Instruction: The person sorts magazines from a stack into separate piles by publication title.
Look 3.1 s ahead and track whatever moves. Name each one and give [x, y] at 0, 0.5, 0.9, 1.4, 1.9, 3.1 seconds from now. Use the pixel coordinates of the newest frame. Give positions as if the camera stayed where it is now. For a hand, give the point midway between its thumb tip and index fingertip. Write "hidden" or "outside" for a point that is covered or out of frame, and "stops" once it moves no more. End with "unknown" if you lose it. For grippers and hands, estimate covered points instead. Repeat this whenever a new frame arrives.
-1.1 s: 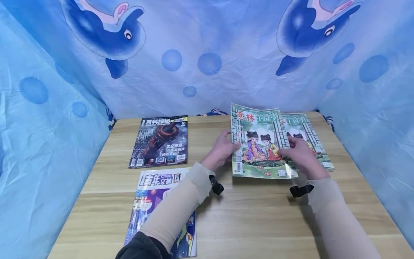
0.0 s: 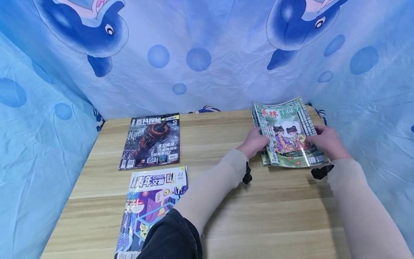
left hand: [262, 135] [263, 138] [264, 145] [264, 145] [259, 136] unknown

